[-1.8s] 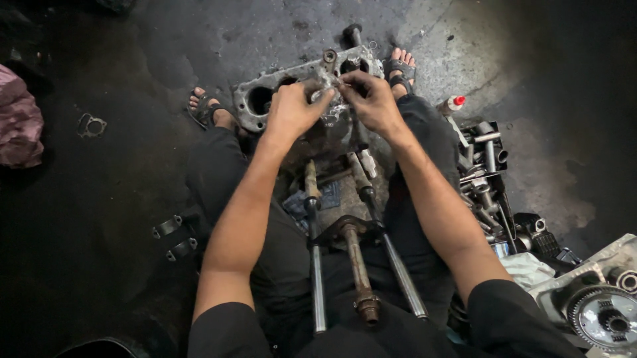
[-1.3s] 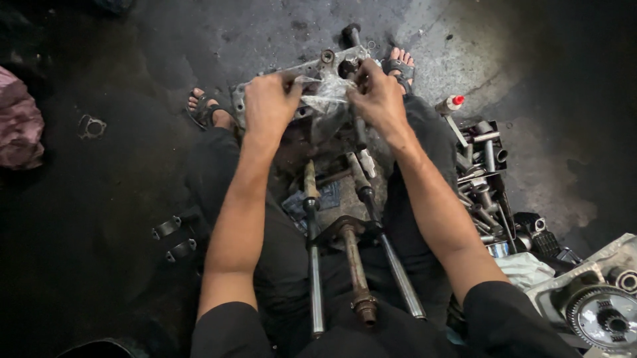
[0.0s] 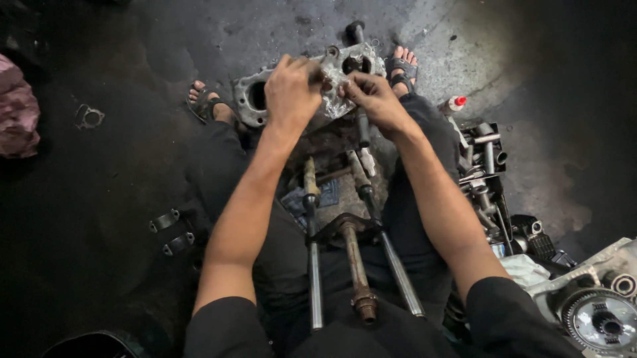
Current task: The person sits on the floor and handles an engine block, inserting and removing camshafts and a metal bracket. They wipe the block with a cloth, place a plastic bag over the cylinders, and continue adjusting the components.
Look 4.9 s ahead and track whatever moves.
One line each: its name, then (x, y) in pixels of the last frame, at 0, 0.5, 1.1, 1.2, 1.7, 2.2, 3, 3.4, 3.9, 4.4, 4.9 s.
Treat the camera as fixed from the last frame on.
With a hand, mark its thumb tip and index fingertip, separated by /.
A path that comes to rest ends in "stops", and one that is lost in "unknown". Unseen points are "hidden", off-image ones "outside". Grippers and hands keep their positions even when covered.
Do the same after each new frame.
clear plastic bag with dark contents: (335, 93) (323, 85) (337, 93) (338, 97) (339, 100) (337, 82) (337, 63) (324, 52) (327, 46) (306, 49) (278, 49)
beige cloth rag: hidden hidden hidden hidden hidden hidden hidden hidden (363, 50) (425, 35) (493, 74)
blue-grey patterned cloth rag: hidden hidden hidden hidden hidden hidden hidden hidden hidden (467, 42) (558, 59)
left hand: (315, 85)/(317, 63) (284, 56)/(286, 52) (323, 75)/(324, 71) (326, 79)/(325, 73) (332, 90)/(325, 69) (306, 74)/(303, 60) (306, 45)/(317, 41) (314, 57)/(312, 45) (294, 47)/(306, 47) (250, 42)/(276, 32) (224, 57)/(244, 32)
right hand: (345, 83)/(339, 92) (354, 84)/(349, 89) (338, 95)/(346, 71) (333, 101)/(345, 75) (345, 89)/(357, 76) (379, 81)/(376, 59) (378, 66)/(408, 48) (358, 77)/(369, 46) (398, 51)/(395, 38) (464, 30)/(426, 14) (506, 80)/(506, 61)

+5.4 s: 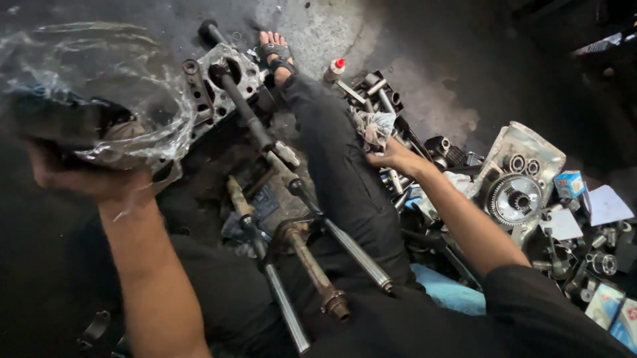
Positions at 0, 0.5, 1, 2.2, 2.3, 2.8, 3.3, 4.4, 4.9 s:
clear plastic bag with dark contents: (95, 94) (0, 91) outside (23, 59) (26, 60) (11, 73) outside (42, 131) (41, 110)
beige cloth rag: (366, 129) (390, 156) (395, 168) hidden hidden hidden hidden hidden (399, 181)
blue-grey patterned cloth rag: (380, 125) (404, 150) (403, 173) (384, 160) (386, 166) (386, 175) (384, 178) (385, 192) (401, 161)
left hand: (9, 152)/(38, 89) outside outside outside outside outside outside outside outside/(12, 112)
right hand: (368, 158)/(363, 140) (388, 163)/(381, 147) (389, 171)/(379, 157) (376, 168)/(372, 153) (377, 173)/(374, 157) (378, 185)/(374, 167) (377, 186)/(365, 170) (389, 211)/(368, 188) (400, 171)/(393, 158)

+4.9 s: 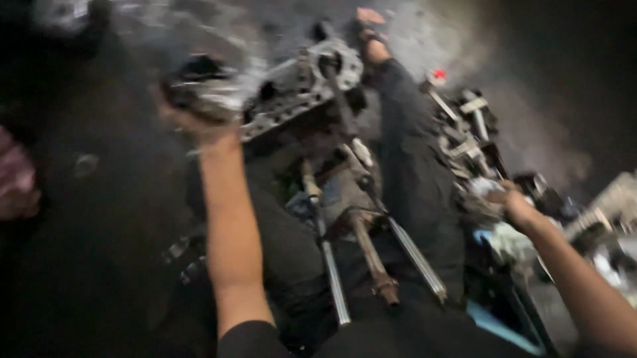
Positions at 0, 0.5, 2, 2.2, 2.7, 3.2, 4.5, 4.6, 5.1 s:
clear plastic bag with dark contents: (199, 65) (333, 63) hidden hidden hidden hidden hidden hidden hidden
beige cloth rag: (478, 207) (348, 145) (286, 147) (293, 135) (316, 149) (317, 139) (316, 132) stops
blue-grey patterned cloth rag: (486, 187) hidden (270, 101) (289, 87) (314, 105) (318, 97) stops
left hand: (154, 69)/(182, 62) (290, 97)/(283, 75) outside (151, 295)/(112, 293) (184, 152)/(150, 138) (182, 146)/(151, 134) (177, 138)/(156, 127) (177, 137)/(156, 128) (192, 167)/(177, 159)
right hand: (482, 196)/(478, 181) (365, 145)/(353, 95) (261, 121)/(259, 116) (271, 105)/(268, 103) (300, 116)/(294, 113) (304, 105)/(298, 103) stops

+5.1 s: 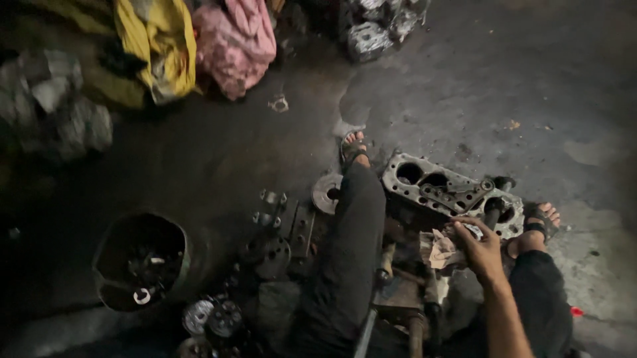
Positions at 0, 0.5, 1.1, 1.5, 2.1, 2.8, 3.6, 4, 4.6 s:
beige cloth rag: (440, 249) (450, 239) (503, 260) (508, 242) (504, 246) (528, 266) (463, 194) (462, 206) (461, 198)
blue-grey patterned cloth rag: (472, 232) (496, 228) (551, 258) (570, 300) (628, 318) (581, 290) outside outside outside
left hand: (367, 185)/(365, 173) (307, 231)/(305, 222) (508, 247)/(513, 234) (479, 195)/(492, 199) (440, 159)/(453, 173) (506, 270)/(520, 255) (455, 166)/(473, 172) (463, 178)/(479, 193) (447, 170)/(469, 176)
right hand: (457, 226)/(454, 221) (479, 220)/(475, 216) (582, 275)/(567, 243) (582, 288)/(562, 270) (618, 310)/(616, 301) (548, 289)/(573, 276) outside outside outside

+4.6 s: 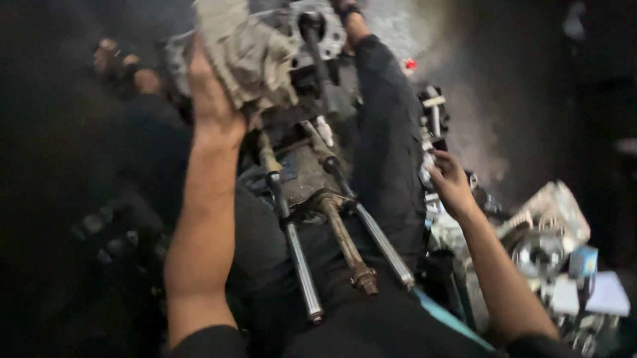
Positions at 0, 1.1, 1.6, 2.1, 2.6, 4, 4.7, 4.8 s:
beige cloth rag: (246, 55) (228, 62) (242, 100) (252, 97) (256, 92) (251, 80) (259, 55) (260, 57)
blue-grey patterned cloth rag: (427, 169) (433, 183) (434, 209) (437, 191) (439, 191) hidden hidden hidden
left hand: (200, 30)/(230, 17) (164, 49)/(207, 36) (223, 92)/(208, 69) (232, 83)/(196, 57) (234, 87)/(209, 53) (204, 62)/(229, 48) (218, 29)/(251, 18) (219, 35)/(250, 24)
right hand: (429, 165)/(429, 154) (427, 188)/(429, 173) (430, 220)/(426, 207) (428, 197)/(423, 181) (428, 191)/(427, 172) (407, 179)/(400, 166) (406, 160)/(407, 143) (402, 151)/(401, 138)

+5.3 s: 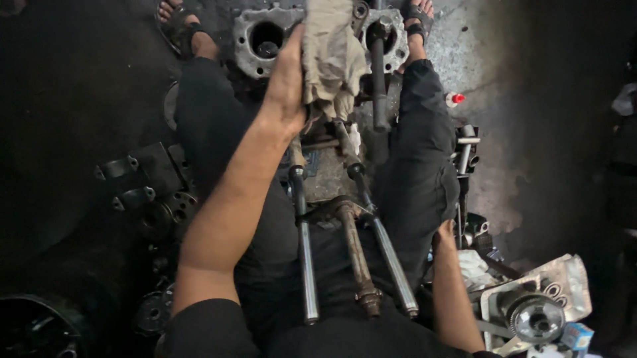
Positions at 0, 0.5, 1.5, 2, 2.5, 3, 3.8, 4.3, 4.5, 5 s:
beige cloth rag: (332, 58) (328, 51) (204, 199) (132, 224) (190, 233) (218, 264) (208, 264) (211, 272) (215, 272) (206, 256)
left hand: (302, 24)/(337, 29) (303, 18)/(332, 19) (214, 208)/(180, 191) (137, 237)/(129, 224) (208, 236)/(196, 227) (227, 270)/(215, 247) (217, 262)/(212, 254) (223, 267)/(210, 257) (225, 272)/(216, 255) (222, 251)/(219, 243)
right hand: (443, 188)/(438, 172) (427, 256)/(428, 245) (374, 184)/(354, 170) (412, 175)/(403, 153) (389, 142)/(376, 128) (391, 130)/(380, 121) (388, 135)/(376, 126) (384, 140)/(375, 129) (385, 141)/(382, 137) (395, 145)/(396, 149)

